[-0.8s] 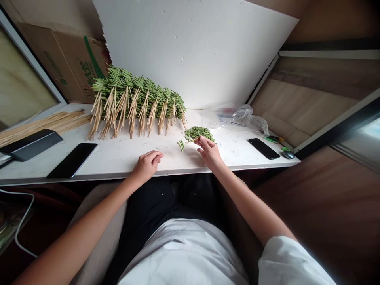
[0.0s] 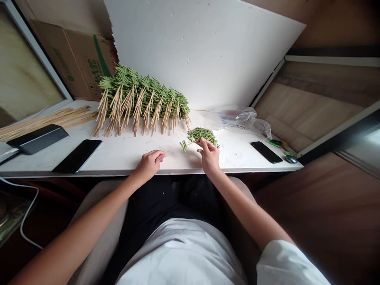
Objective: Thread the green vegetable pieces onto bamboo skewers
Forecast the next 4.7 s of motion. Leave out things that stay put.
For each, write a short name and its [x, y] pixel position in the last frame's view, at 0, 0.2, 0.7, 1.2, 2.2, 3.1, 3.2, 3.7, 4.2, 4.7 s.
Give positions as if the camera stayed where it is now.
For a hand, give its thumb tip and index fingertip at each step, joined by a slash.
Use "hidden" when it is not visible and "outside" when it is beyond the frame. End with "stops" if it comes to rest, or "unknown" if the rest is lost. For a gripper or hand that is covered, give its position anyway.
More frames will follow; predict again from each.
bamboo skewer with green vegetable pieces: [182, 146] [181, 146] [182, 147] [178, 139] [179, 140] [182, 144] stops
green vegetable piece: [197, 141] [192, 140] [187, 144] hidden hidden hidden hidden hidden hidden hidden
green vegetable piece: hidden hidden hidden hidden [204, 126] [211, 139] [208, 139] [208, 140] [210, 141] [199, 140]
right hand: [201, 138]/[199, 139] [198, 138]/[196, 138] [189, 143]/[187, 146] [193, 130]/[190, 132] [201, 126]/[202, 126] [209, 138]/[211, 138] [207, 138]/[209, 137] [208, 136]/[207, 139] stops

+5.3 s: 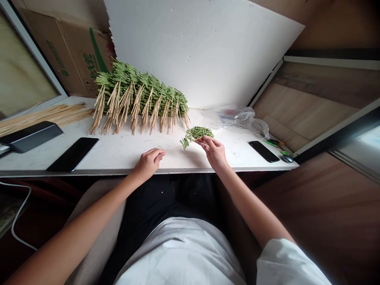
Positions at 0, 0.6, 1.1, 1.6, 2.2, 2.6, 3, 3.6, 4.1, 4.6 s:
bamboo skewer with green vegetable pieces: [183, 144] [183, 146] [183, 146] [174, 135] [176, 136] [176, 137] [181, 141] [183, 144] stops
green vegetable piece: [197, 140] [196, 141] [189, 145] hidden hidden hidden hidden hidden hidden hidden
green vegetable piece: hidden hidden hidden hidden hidden hidden [203, 135] [199, 139] [197, 140] [196, 140]
left hand: [162, 154]/[165, 156] [161, 154]/[165, 156] [161, 154]/[165, 157] [157, 148]/[160, 150] [158, 149]/[160, 150] [158, 149]/[161, 151] [161, 151]/[163, 153] stops
right hand: [204, 136]/[203, 137] [203, 137]/[201, 138] [190, 144]/[189, 146] [195, 133]/[193, 133] [188, 132]/[185, 133] [185, 132]/[184, 134] [204, 133]/[202, 134] [205, 137]/[202, 138] [205, 136]/[202, 137] [202, 137]/[200, 138]

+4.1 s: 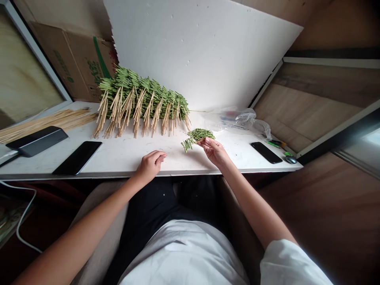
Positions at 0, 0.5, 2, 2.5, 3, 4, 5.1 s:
bamboo skewer with green vegetable pieces: [184, 146] [184, 146] [178, 138] [178, 138] [179, 139] [181, 140] [185, 146]
green vegetable piece: hidden hidden hidden hidden hidden [197, 129] [204, 142]
right hand: [206, 139]/[203, 139] [203, 139]/[201, 140] [192, 133]/[190, 134] [194, 132]/[194, 133] [190, 134]/[190, 135] [191, 132]/[189, 130] [209, 139]/[207, 139]

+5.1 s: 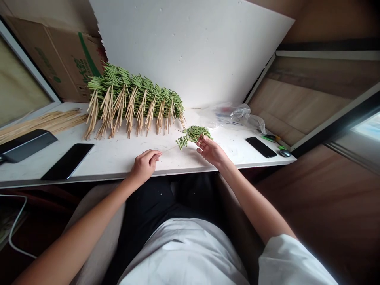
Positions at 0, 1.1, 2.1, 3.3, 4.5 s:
bamboo skewer with green vegetable pieces: [179, 144] [180, 148] [180, 146] [173, 138] [175, 139]
green vegetable piece: [199, 139] [194, 142] [188, 144] hidden hidden
right hand: [203, 137]/[202, 136] [200, 141]/[199, 142] [191, 143]/[190, 144] [187, 135]/[185, 136] [196, 130]/[195, 130]

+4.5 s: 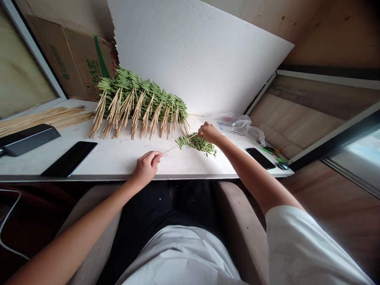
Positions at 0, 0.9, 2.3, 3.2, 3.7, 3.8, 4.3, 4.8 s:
bamboo skewer with green vegetable pieces: [179, 144] [183, 149] [183, 151] [184, 153] [183, 151] [183, 150] [180, 145] [180, 146]
green vegetable piece: hidden [205, 146] [197, 147] [194, 152] hidden hidden hidden hidden
right hand: [199, 136]/[198, 137] [208, 145]/[206, 144] [203, 146]/[202, 147] [196, 150]/[194, 152] [203, 147]/[197, 149] [207, 144]/[200, 146] [206, 135]/[202, 134] [195, 137]/[197, 138]

